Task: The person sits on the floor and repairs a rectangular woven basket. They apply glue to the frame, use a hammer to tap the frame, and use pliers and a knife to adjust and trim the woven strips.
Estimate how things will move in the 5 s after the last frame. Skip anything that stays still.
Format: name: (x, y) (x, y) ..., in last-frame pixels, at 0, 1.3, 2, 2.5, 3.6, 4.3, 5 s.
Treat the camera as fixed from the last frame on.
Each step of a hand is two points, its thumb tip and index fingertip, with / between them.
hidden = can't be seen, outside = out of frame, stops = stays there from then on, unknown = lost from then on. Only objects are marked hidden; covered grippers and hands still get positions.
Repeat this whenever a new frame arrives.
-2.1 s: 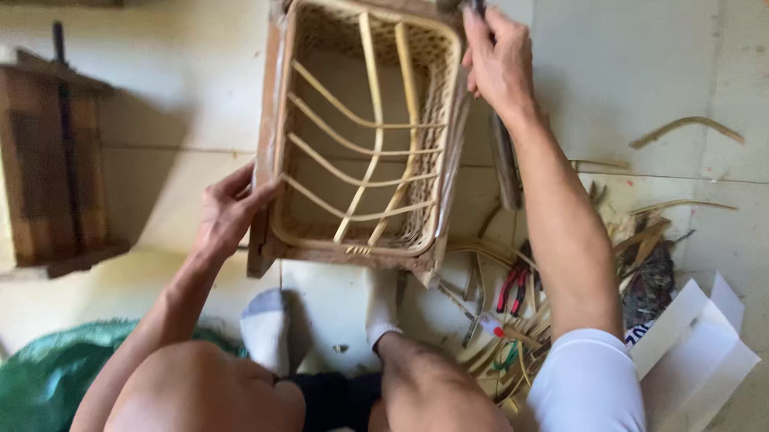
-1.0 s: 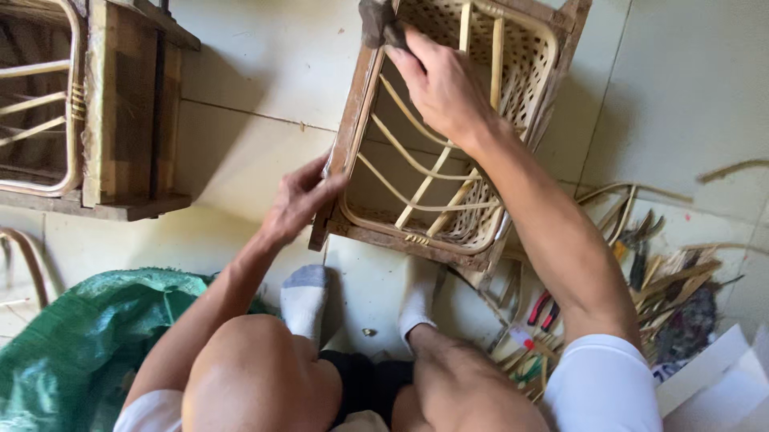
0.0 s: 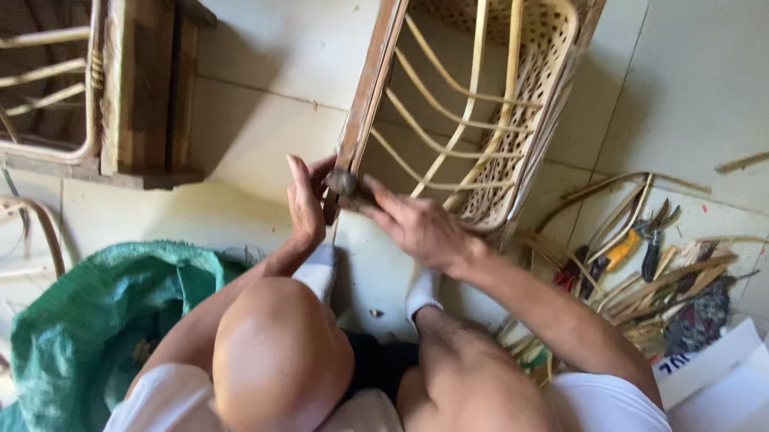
dark-handled hammer: (390, 216) (583, 293) (556, 310) (541, 338) (485, 306) (474, 353) (460, 304)
left hand: (291, 155)/(335, 152) (392, 224)/(400, 196) (393, 226)/(389, 198) (391, 217)/(386, 186) (324, 175)/(322, 161) (341, 167)/(332, 149) (355, 208)/(360, 158)
right hand: (369, 210)/(364, 172) (551, 240)/(551, 219) (535, 252)/(526, 246) (512, 297)/(516, 279) (456, 284)/(463, 268) (460, 343)/(470, 324) (534, 280)/(557, 275)

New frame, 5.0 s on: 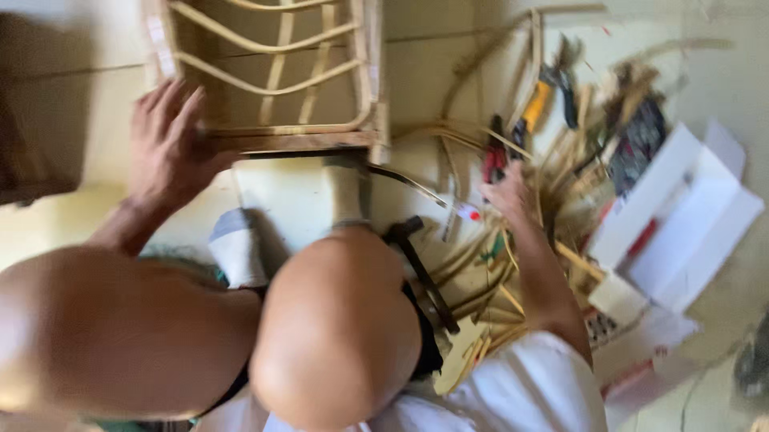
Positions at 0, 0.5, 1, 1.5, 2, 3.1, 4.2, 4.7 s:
red-handled pliers: (495, 154) (511, 201) (263, 44) (242, 42) (234, 38) (230, 114) outside outside
left hand: (230, 157)/(190, 95) (184, 103)/(161, 70) (176, 75)/(157, 40) (177, 71)/(158, 34) (175, 72)/(159, 38) (181, 129)/(174, 99) outside outside
right hand: (481, 181)/(505, 168) (509, 229)/(501, 226) (285, 76)/(279, 71) (256, 71)/(257, 63) (263, 65)/(278, 72) (260, 140)/(280, 140) outside outside

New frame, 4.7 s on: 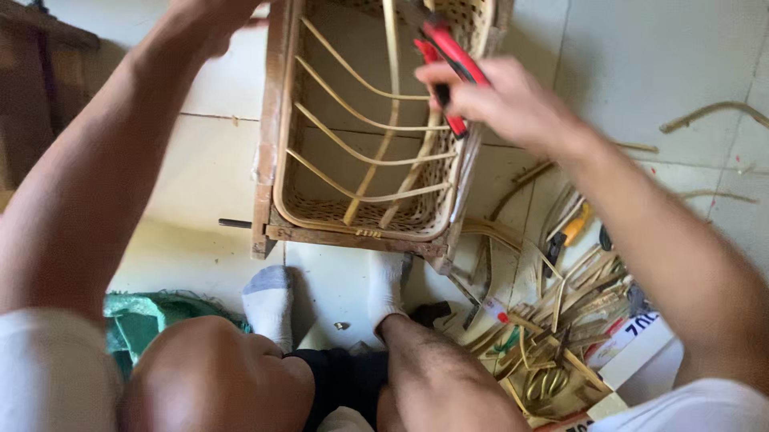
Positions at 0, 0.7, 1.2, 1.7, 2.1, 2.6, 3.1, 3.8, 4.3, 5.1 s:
dark-handled hammer: (430, 316) (430, 316) (430, 316) (430, 316) (430, 316) (430, 316) (430, 316) (441, 308) (574, 280) (562, 188)
red-handled pliers: (442, 54) (372, 3) (378, 4) (376, 3) (376, 25) (509, 194) (520, 176) stops
left hand: outside outside outside outside outside (307, 250)/(324, 224) (302, 256)/(348, 244) (309, 252)/(348, 242) (335, 268)/(347, 253) (335, 257)/(339, 237)
right hand: (455, 106)/(425, 82) (382, 34)/(375, 35) (392, 45)/(378, 43) (365, 12)/(361, 31) (362, 41)/(373, 50) (503, 190)/(498, 211) (504, 249)/(504, 235) (440, 348)/(444, 341) (558, 241)/(545, 239) (536, 131)/(528, 112)

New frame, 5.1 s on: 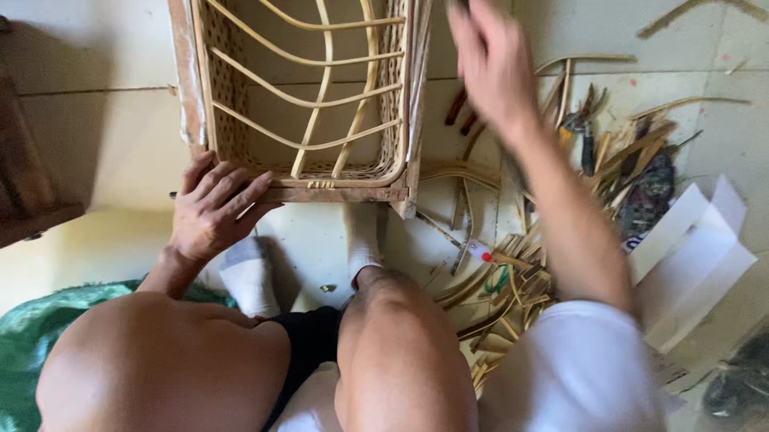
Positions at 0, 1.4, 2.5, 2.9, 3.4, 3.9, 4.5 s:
dark-handled hammer: (490, 84) (484, 59) (259, 123) (455, 293) (429, 276) (418, 276) (418, 276)
small glue bottle with red cap: (479, 252) (479, 252) (479, 252) (479, 252) (479, 252) (490, 255) (487, 102)
left hand: (274, 198)/(269, 173) (203, 158)/(162, 113) (137, 118)/(206, 117) (268, 199)/(245, 164) (272, 188)/(255, 167) (272, 200)/(259, 171) (268, 204)/(253, 169)
right hand: (463, 28)/(454, 11) (462, 13)/(451, 9) (257, 130)/(258, 125) (448, 297)/(456, 278) (427, 286)/(433, 273) (479, 249)/(493, 244) (468, 113)/(495, 84)

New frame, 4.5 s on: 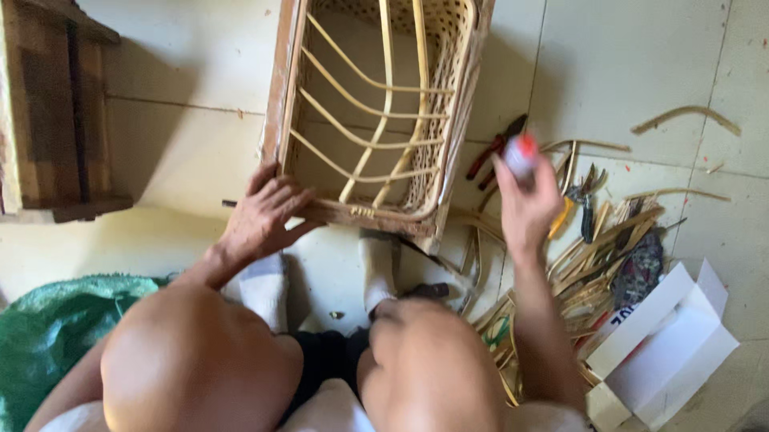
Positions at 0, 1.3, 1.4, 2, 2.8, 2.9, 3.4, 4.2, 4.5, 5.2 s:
small glue bottle with red cap: (520, 160) outside outside outside outside outside outside (472, 90) (472, 84) (464, 128)
right hand: (500, 167)/(524, 147) (401, 4)/outside (406, 5)/outside (428, 13)/outside (467, 20)/outside (468, 19)/outside (490, 27)/outside (476, 96)/(465, 112) (477, 85)/(465, 105) (465, 128)/(458, 145)

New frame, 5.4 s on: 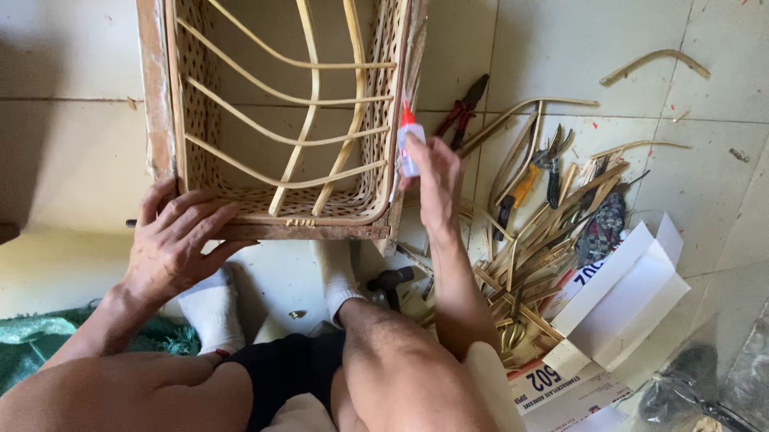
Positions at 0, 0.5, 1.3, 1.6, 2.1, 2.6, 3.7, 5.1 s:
small glue bottle with red cap: (410, 145) (404, 173) (400, 229) (396, 256) (407, 249) (404, 245) (337, 245) (286, 173)
left hand: (248, 239)/(238, 202) (250, 240)/(238, 204) (248, 240)/(236, 205) (250, 248)/(233, 207) (215, 244)/(182, 191) (212, 241)/(180, 193) (211, 245)/(174, 195) (217, 244)/(174, 195)
right hand: (416, 144)/(408, 151) (407, 169)/(402, 174) (402, 224)/(396, 231) (397, 255)/(391, 257) (400, 258)/(415, 233) (404, 255)/(410, 232) (338, 259)/(336, 234) (302, 175)/(280, 155)

